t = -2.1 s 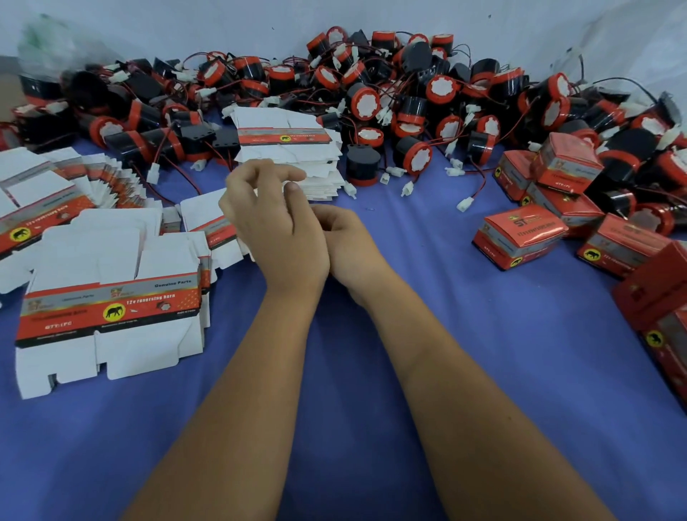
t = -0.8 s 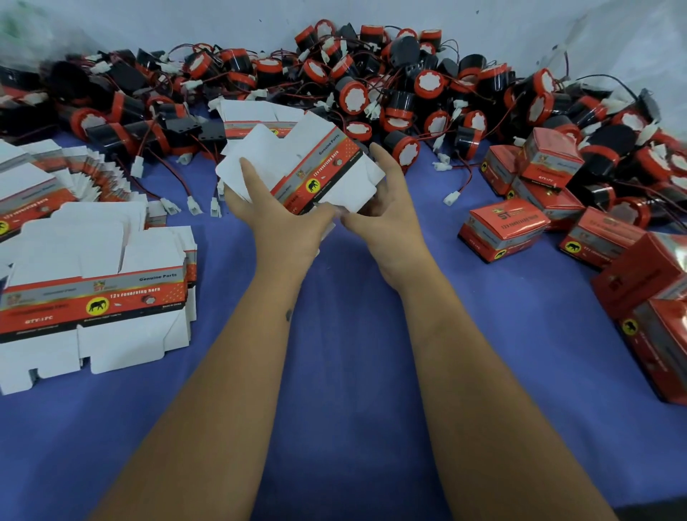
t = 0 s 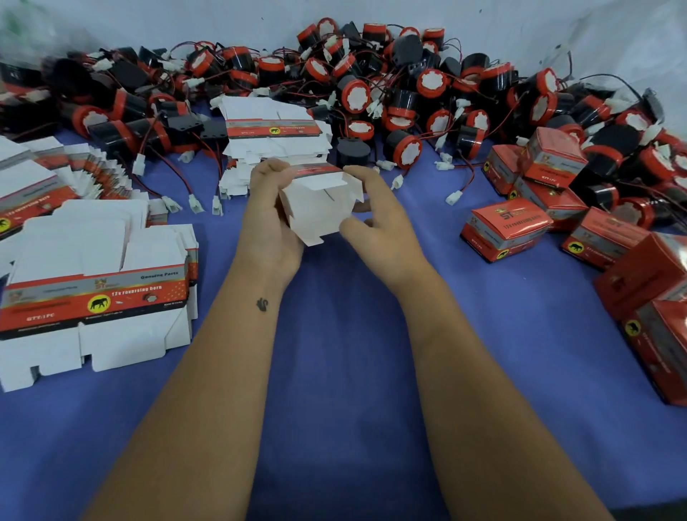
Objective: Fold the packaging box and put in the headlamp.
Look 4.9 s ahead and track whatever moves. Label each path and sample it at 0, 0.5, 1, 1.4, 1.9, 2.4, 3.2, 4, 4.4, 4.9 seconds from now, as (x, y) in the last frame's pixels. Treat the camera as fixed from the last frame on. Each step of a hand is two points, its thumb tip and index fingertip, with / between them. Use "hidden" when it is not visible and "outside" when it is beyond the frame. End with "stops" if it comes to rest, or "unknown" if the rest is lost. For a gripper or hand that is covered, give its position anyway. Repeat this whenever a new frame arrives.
red and white packaging box: (320, 199) (331, 200) (358, 194) (343, 197) (343, 201) (338, 204) (338, 208) (367, 192) (296, 170) (278, 167)
left hand: (295, 175)/(291, 169) (273, 158)/(324, 172) (328, 165)/(345, 143) (318, 177)/(325, 150) (314, 170)/(334, 160) (302, 180)/(317, 160) (314, 194)/(318, 163) (330, 174)/(321, 148) (297, 167)/(283, 177) (297, 175)/(256, 170)
right hand: (344, 223)/(334, 170) (336, 196)/(356, 163) (364, 164)/(371, 183) (358, 180)/(352, 162) (362, 196)/(356, 174) (356, 179)/(343, 151) (348, 206)/(347, 168) (402, 189)/(397, 182) (389, 197)/(384, 190) (348, 153)/(349, 116)

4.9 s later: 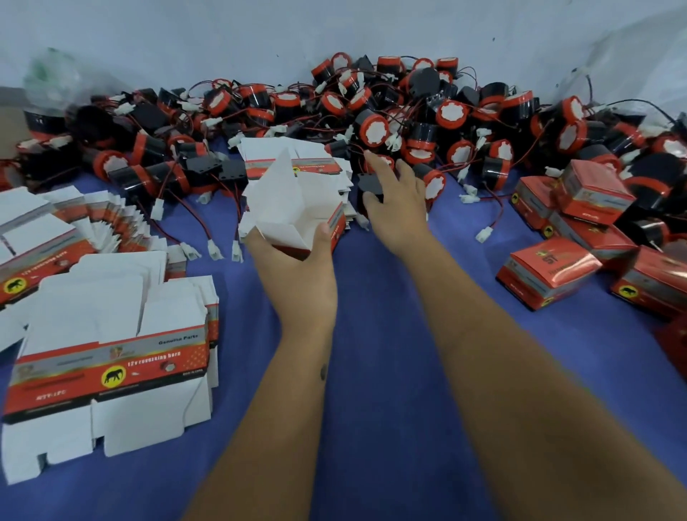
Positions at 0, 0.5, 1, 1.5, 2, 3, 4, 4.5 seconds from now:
red and white packaging box: (301, 213) (304, 216) (343, 240) (345, 239) (366, 260) (372, 260) (373, 264) (375, 269)
black and red headlamp with wire: (370, 191) (397, 220) (417, 250) (411, 234) (363, 235) (375, 262) (373, 274) (374, 274)
left hand: (320, 221)/(278, 216) (328, 222)/(285, 215) (323, 253)/(309, 215) (331, 251)/(310, 220) (352, 257)/(341, 199) (386, 271)/(365, 228) (391, 287)/(366, 225) (387, 295)/(368, 231)
right hand: (371, 192)/(370, 154) (374, 228)/(402, 203) (399, 252)/(448, 199) (412, 223)/(425, 222) (380, 235)/(386, 230) (405, 252)/(393, 225) (400, 228)/(391, 213) (403, 227)/(394, 210)

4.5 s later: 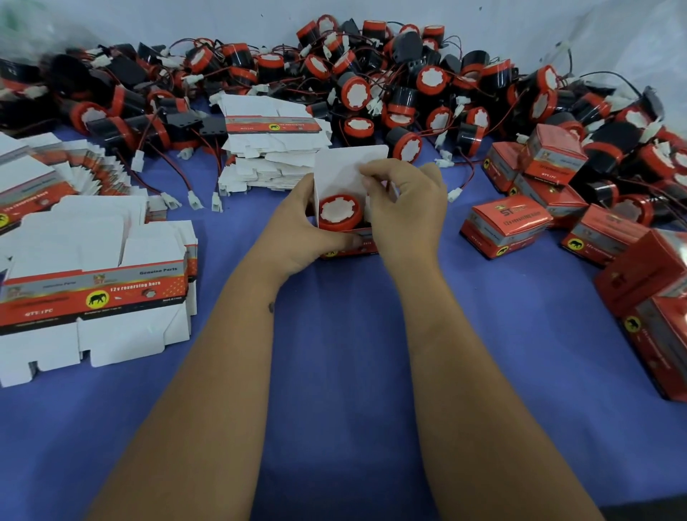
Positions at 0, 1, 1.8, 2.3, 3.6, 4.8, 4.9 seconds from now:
black and red headlamp with wire: (340, 212) (326, 206) (342, 205) hidden hidden hidden hidden
left hand: (357, 243)/(341, 182) (338, 199)/(326, 171) (321, 201)/(332, 172) (304, 199)/(327, 188) (321, 203)/(334, 176) (311, 188)/(318, 177) (313, 192)/(325, 182)
right hand: (373, 178)/(365, 161) (354, 187)/(344, 174) (363, 207)/(360, 175) (375, 208)/(357, 204) (348, 201)/(351, 187) (346, 201)/(358, 213) (348, 199)/(358, 211)

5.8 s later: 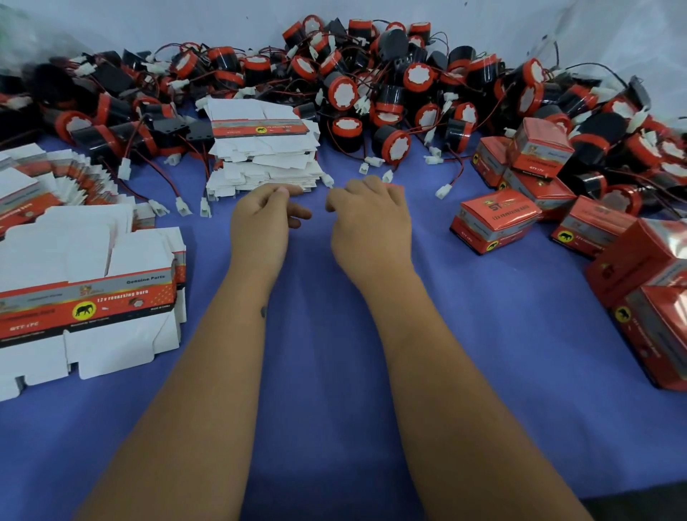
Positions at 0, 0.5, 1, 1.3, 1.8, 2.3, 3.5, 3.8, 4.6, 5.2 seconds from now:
red and white packaging box: (442, 221) (499, 223) (493, 222) stops
red and white packaging box: (260, 127) (260, 127) (260, 127) (260, 127) (275, 148) (322, 173) (306, 192) (301, 191) (331, 207) (332, 209)
closed red product box: (496, 221) (551, 237) stops
left hand: (279, 191)/(302, 190) (291, 201)/(313, 198) (290, 208)/(309, 202) (287, 184)/(288, 154) (264, 182)/(267, 167) (292, 186)/(300, 180) (269, 192)/(270, 159) (260, 191)/(273, 158) (314, 183)/(318, 159) (307, 192)/(317, 171)
right hand: (350, 215)/(335, 205) (459, 225)/(455, 198) (330, 222)/(332, 209) (317, 218)/(320, 209) (329, 213)/(319, 206) (344, 190)/(369, 161) (315, 219)/(321, 170) (333, 235)/(316, 169) (336, 188)/(340, 178) (343, 184)/(336, 174)

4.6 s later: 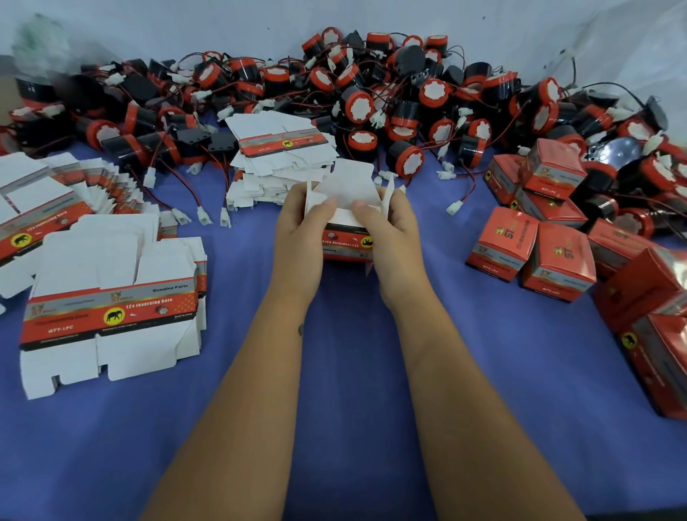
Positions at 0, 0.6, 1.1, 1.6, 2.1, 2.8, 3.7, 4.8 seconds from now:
red and white packaging box: (346, 223) (347, 226) (346, 225) (348, 231) (346, 230) (345, 227) (304, 182) (305, 184)
black and red headlamp with wire: (405, 158) (405, 158) (405, 158) (405, 158) (405, 158) (405, 158) (405, 158) (386, 190)
left hand: (331, 202)/(335, 178) (323, 210)/(334, 190) (315, 204)/(327, 178) (327, 209)/(332, 203) (329, 224)/(334, 196) (324, 203)/(333, 183) (318, 203)/(289, 184) (323, 204)/(289, 186)
right hand: (352, 206)/(355, 196) (358, 203)/(351, 192) (363, 217)/(353, 184) (358, 217)/(360, 206) (355, 229)/(359, 180) (373, 197)/(357, 201) (383, 195)/(385, 161) (404, 199)/(405, 204)

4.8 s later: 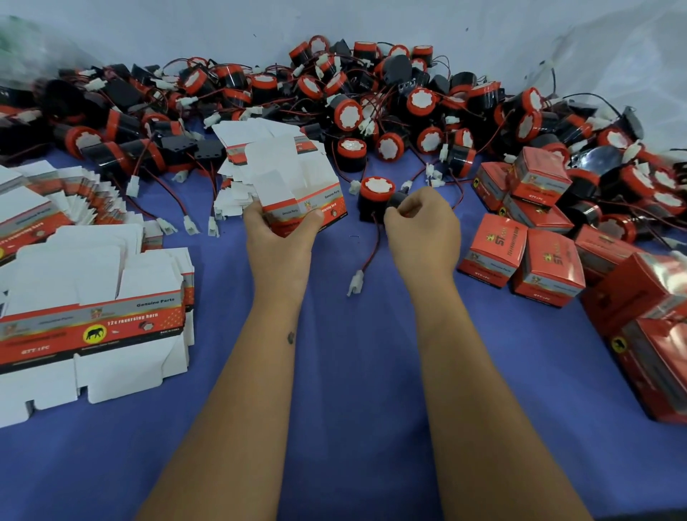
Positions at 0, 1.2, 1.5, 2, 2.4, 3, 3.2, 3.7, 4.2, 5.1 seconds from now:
red and white packaging box: (296, 193) (313, 203) (328, 206) (326, 200) (310, 203) (341, 232) (348, 237) (342, 238) (335, 235) (336, 232)
black and red headlamp with wire: (378, 199) (348, 198) (336, 219) (323, 222) (307, 216) (337, 233) (337, 235) (329, 232) (328, 233) (322, 228)
left hand: (314, 212)/(280, 195) (342, 227)/(308, 199) (332, 249)/(322, 207) (328, 244)/(317, 207) (335, 227)/(294, 201) (355, 256)/(332, 211) (348, 264)/(336, 214) (341, 229)/(336, 203) (337, 225)/(334, 204) (339, 212)/(328, 194)
right hand: (395, 207)/(397, 212) (358, 228)/(349, 172) (340, 244)/(329, 192) (326, 230)/(322, 216) (354, 225)/(365, 252) (366, 208)/(353, 196) (381, 186)/(353, 188) (367, 202)/(362, 187) (364, 217)/(357, 190) (355, 224)/(348, 183)

